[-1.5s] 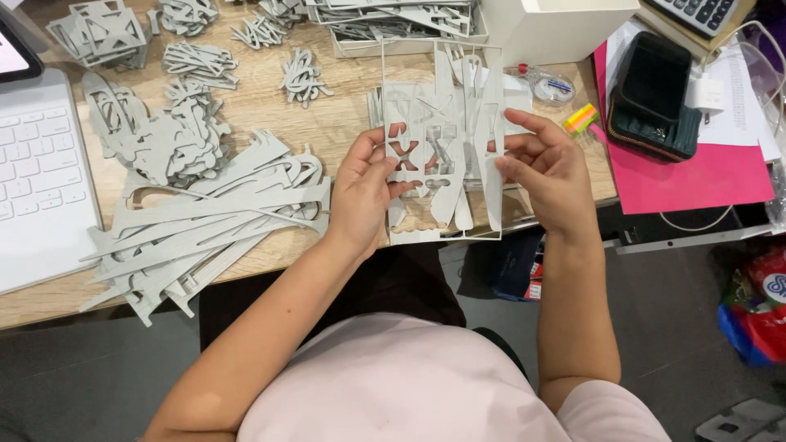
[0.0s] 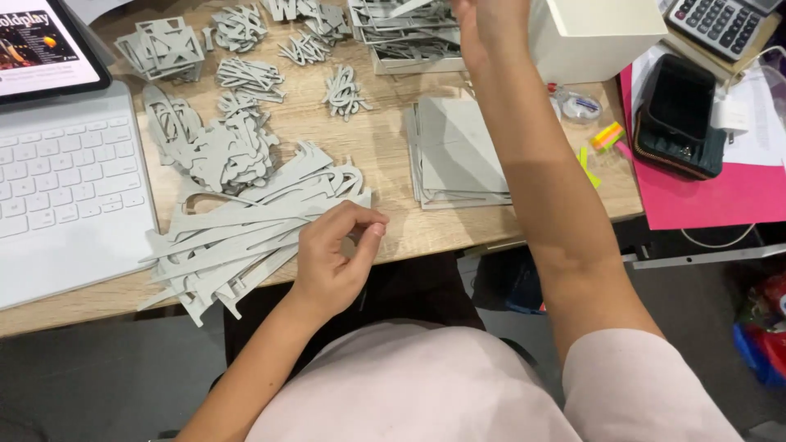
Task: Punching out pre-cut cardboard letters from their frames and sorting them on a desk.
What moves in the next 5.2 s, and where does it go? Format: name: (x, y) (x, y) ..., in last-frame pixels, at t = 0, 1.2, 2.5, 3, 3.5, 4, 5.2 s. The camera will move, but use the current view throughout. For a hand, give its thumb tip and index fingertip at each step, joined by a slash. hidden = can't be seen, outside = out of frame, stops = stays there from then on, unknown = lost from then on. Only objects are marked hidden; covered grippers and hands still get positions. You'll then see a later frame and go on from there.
punched-out cardboard frame: (411, 10) (430, 13) stops
thin cardboard offcut: hidden (490, 85) outside hidden hidden hidden hidden
pre-cut cardboard sheet with Z shapes: (464, 145) (464, 145) (464, 145) (483, 157) (488, 158) (594, 52) (486, 205)
left hand: (378, 224)/(386, 227) (380, 227)/(386, 231) (383, 236)/(388, 238) (390, 234)/(397, 237) (382, 230)/(389, 233) (381, 227)/(389, 229) (421, 219)/(430, 189)
right hand: outside (486, 140)/(499, 117) outside/(515, 3) (466, 237)/(456, 153) (468, 204)/(459, 165) (667, 26)/(656, 48) (430, 182)/(424, 172)

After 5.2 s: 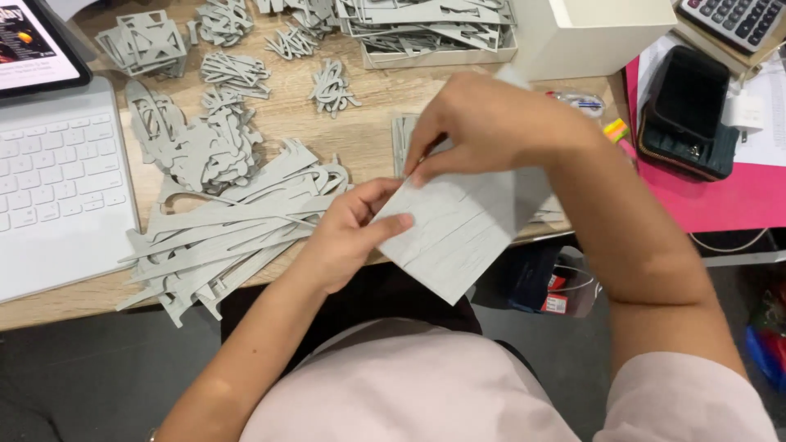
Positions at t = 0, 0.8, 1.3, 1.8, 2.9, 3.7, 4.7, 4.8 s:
pre-cut cardboard sheet with Z shapes: (464, 209) (397, 227) (385, 228) (388, 240) (379, 236) (399, 230) (392, 213) (392, 213)
small cardboard letter Z: hidden (402, 168) hidden hidden (388, 201) (362, 103) outside outside
square-framed cardboard letter Z: hidden (345, 167) (341, 178) (348, 180) (339, 187) (363, 177) (372, 173) (372, 174)
left hand: (407, 219)/(418, 188) (385, 201)/(380, 171) (373, 213)/(380, 178) (361, 203)/(379, 189) (381, 202)/(378, 186) (371, 201)/(378, 170) (374, 197)/(386, 169) (374, 198)/(384, 168)
right hand: (415, 181)/(410, 171) (435, 197)/(446, 142) (394, 181)/(387, 156) (405, 189)/(400, 181) (409, 211)/(403, 213) (356, 90)/(356, 71) outside outside

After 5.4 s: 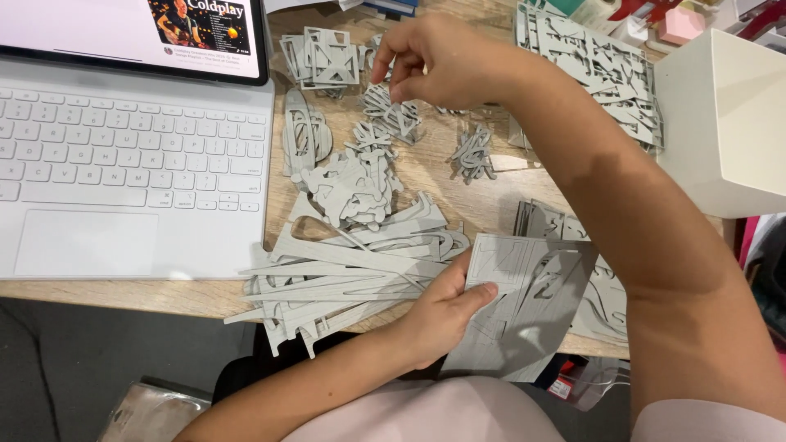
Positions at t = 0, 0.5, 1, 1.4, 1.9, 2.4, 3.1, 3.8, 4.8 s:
pre-cut cardboard sheet with Z shapes: (518, 307) (520, 307) (513, 307) (509, 321) (507, 329) (512, 335) (513, 340) (518, 351) (511, 341)
small cardboard letter Z: (383, 88) (362, 105) hidden hidden hidden hidden hidden hidden hidden
square-framed cardboard letter Z: (500, 259) (500, 257) (487, 251) (491, 259) (485, 274) (482, 275) (497, 276) hidden (502, 289)
left hand: (495, 284)/(512, 255) (494, 284)/(510, 251) (484, 276)/(490, 240) (481, 278)/(492, 248) (478, 261)/(493, 253) (478, 261)/(490, 269) (482, 278)/(480, 272) (480, 268)/(485, 285) (472, 264)/(474, 277)
right hand: (392, 96)/(378, 86) (373, 112)/(357, 107) (505, 142)/(494, 141) (510, 277)/(523, 251) (496, 282)/(508, 260) (494, 300)/(496, 312) unknown

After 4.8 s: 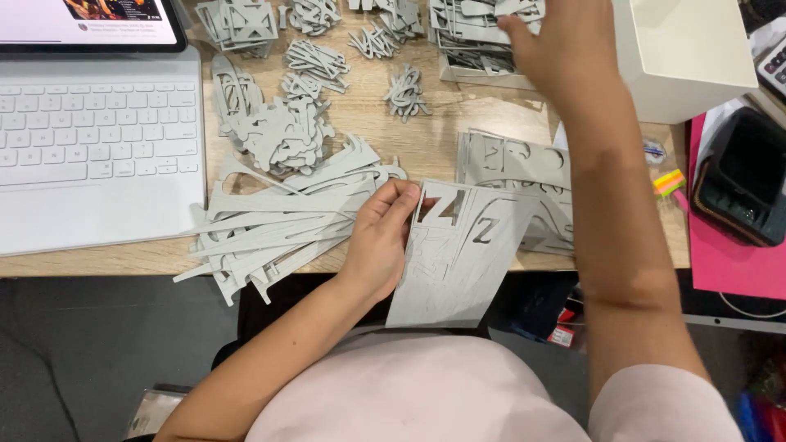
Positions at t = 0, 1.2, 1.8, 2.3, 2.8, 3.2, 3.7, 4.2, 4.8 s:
pre-cut cardboard sheet with Z shapes: (461, 255) (467, 261) (474, 258) (465, 245) (465, 239) (468, 235) (471, 230) (473, 228) (492, 238)
square-framed cardboard letter Z: (441, 205) (467, 198) (560, 153) (334, 27) (245, 32) stops
thin cardboard letter Z: hidden hidden hidden hidden hidden hidden (443, 205) (452, 208) (464, 212)
left hand: (414, 190)/(417, 201) (459, 236)/(451, 204) (452, 230)/(449, 211) (439, 216)/(433, 207) (432, 212)/(422, 202) (421, 208)/(413, 201) (467, 228)/(472, 212) (470, 209)/(478, 207) (474, 226)/(477, 207)

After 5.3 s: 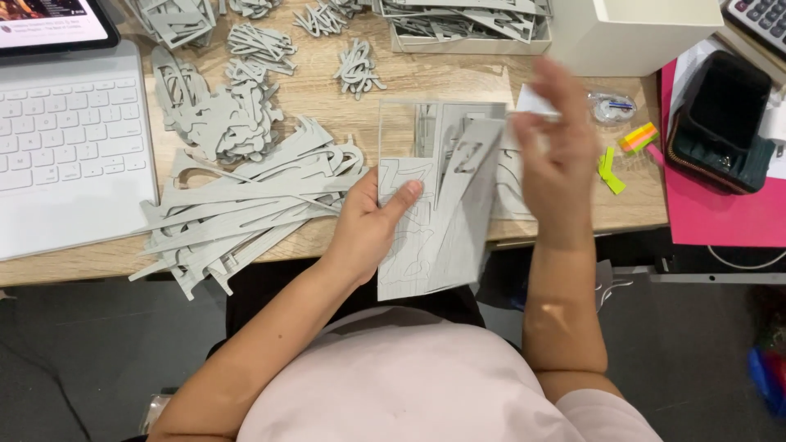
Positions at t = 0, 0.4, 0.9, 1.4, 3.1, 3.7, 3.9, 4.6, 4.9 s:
pre-cut cardboard sheet with Z shapes: (437, 200) (437, 196) (438, 205) (431, 229) (447, 203) (454, 203) (456, 212) (448, 217) (449, 213)
thin cardboard letter Z: (410, 179) (414, 187) (418, 197) (423, 208) hidden hidden hidden hidden hidden
narrow cardboard piece: hidden hidden hidden hidden hidden (417, 187) (418, 192) (413, 76) hidden
left hand: (416, 184)/(421, 164) (413, 173)/(418, 171) (407, 169)/(417, 188) (404, 167)/(409, 184) (406, 179)/(421, 162) (412, 190)/(414, 161) (412, 189)/(420, 171) (405, 182)/(410, 180) (415, 194)/(414, 182)
right hand: (516, 117)/(533, 64) (423, 184)/(431, 162) (424, 185)/(423, 182) (439, 206)/(445, 205) (390, 18)/(390, 35) (419, 196)/(413, 179) (425, 199)/(420, 194) (418, 63)/(428, 62) outside

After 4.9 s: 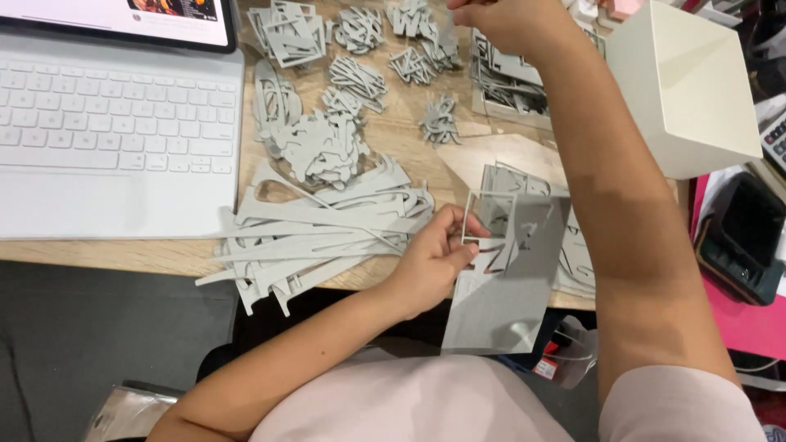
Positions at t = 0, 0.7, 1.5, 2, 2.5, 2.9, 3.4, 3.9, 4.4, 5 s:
pre-cut cardboard sheet with Z shapes: (506, 273) (503, 262) (530, 238) (531, 232) (535, 241) (517, 254) (509, 265) (527, 252) (534, 252) (522, 266)
left hand: (475, 248)/(478, 236) (465, 241)/(470, 226) (479, 243)/(486, 218) (491, 258)/(501, 238) (502, 259)/(512, 244) (491, 250)/(490, 256) (490, 238)/(491, 262) (497, 274)/(491, 228) (499, 272)/(505, 234) (482, 249)/(493, 236)
right hand: (456, 13)/(454, 11) (452, 32)/(445, 27) (557, 259)/(615, 201) (518, 254)/(529, 237) (503, 256)/(519, 255) (505, 262)/(512, 263) (497, 271)/(508, 268) (520, 263)/(511, 251) (501, 262)/(515, 249) (500, 275)/(500, 262)

